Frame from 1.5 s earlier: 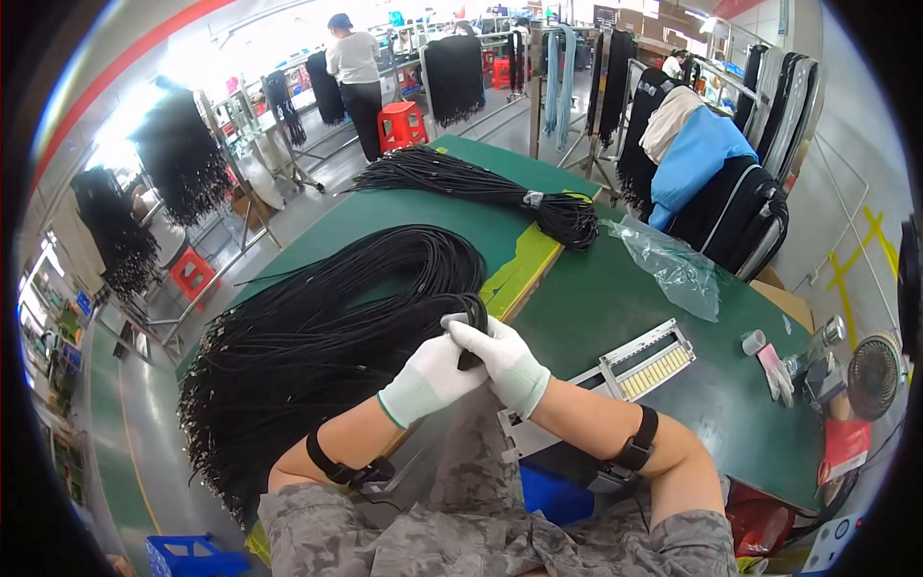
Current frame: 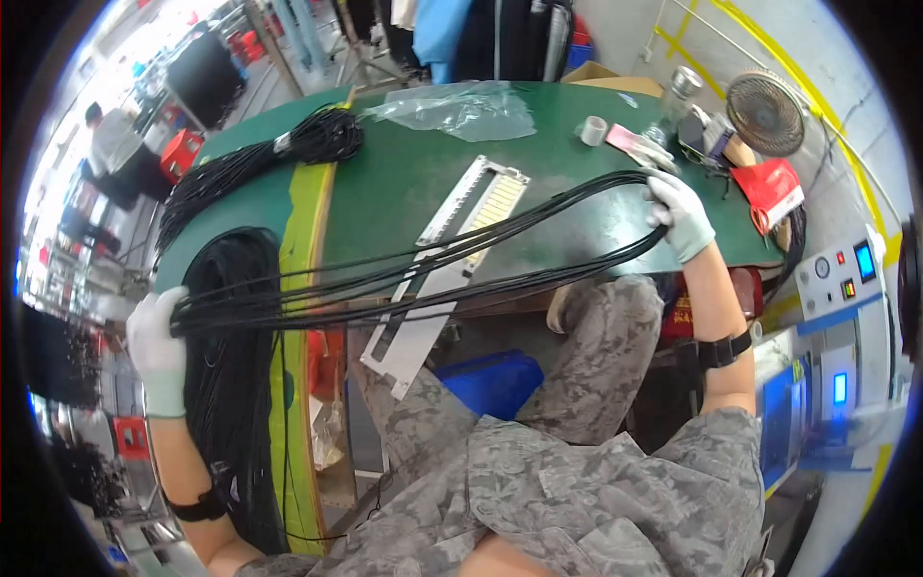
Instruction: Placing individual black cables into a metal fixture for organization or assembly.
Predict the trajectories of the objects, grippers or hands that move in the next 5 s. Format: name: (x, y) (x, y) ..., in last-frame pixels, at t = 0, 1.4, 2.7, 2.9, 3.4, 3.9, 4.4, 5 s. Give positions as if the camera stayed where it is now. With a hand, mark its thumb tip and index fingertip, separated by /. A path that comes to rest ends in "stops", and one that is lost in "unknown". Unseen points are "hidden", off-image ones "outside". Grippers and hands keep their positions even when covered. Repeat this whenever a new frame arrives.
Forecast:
small bunch of black cables: (433, 274) (558, 230) (587, 222) (581, 217) (586, 206) (565, 199) stops
slotted metal cable fixture: (444, 274) (444, 274) (468, 277) stops
single black cable: hidden hidden hidden hidden hidden (589, 225) (553, 253) (559, 238)
left hand: (171, 316)/(180, 292) (116, 335)/(112, 323) (445, 338)/(432, 338) (444, 339)/(431, 333) (456, 287)/(444, 256) (459, 278)/(439, 259) (458, 272)/(449, 274) (431, 261)/(429, 253)
right hand: (655, 177)/(645, 171) (546, 226)/(533, 196) (537, 234)/(534, 211) (534, 231)/(532, 207) (517, 203)/(521, 184) (521, 219)/(521, 211) (486, 277)/(480, 266) (507, 250)/(510, 248)

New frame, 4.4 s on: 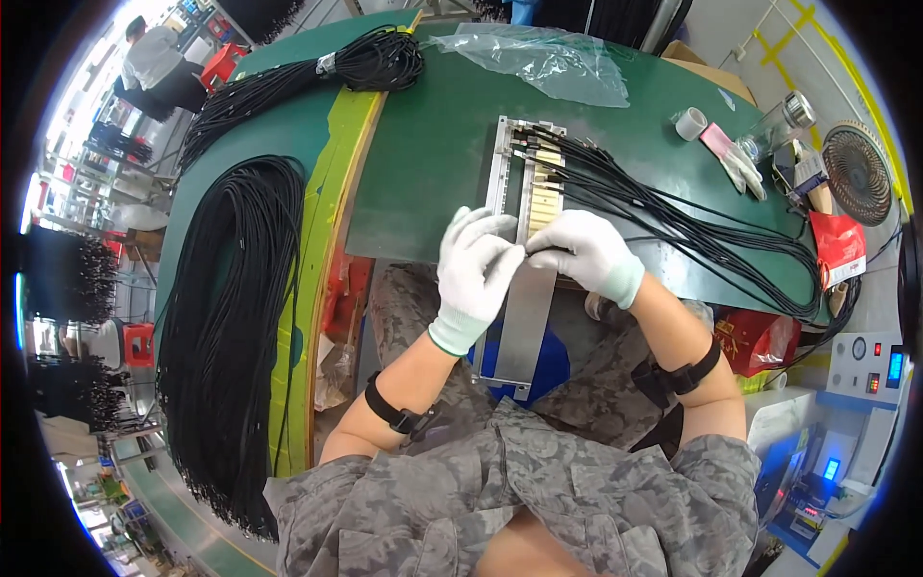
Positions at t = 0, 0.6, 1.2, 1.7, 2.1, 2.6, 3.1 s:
single black cable: (635, 268) (641, 246) (648, 256) (575, 243) stops
single black cable: hidden hidden hidden (636, 235) (637, 236) (637, 246) (613, 241)
left hand: (513, 248)/(503, 247) (484, 227)/(483, 216) (544, 264)/(548, 234) (522, 228)/(510, 217) (494, 209)/(490, 204) (538, 244)/(535, 219) (538, 237)/(528, 218)
right hand: (543, 259)/(539, 245) (572, 234)/(576, 230) (573, 226)/(576, 220) (571, 228)/(573, 220) (566, 227)/(572, 223) (560, 232)/(566, 227) (585, 194)/(589, 186)

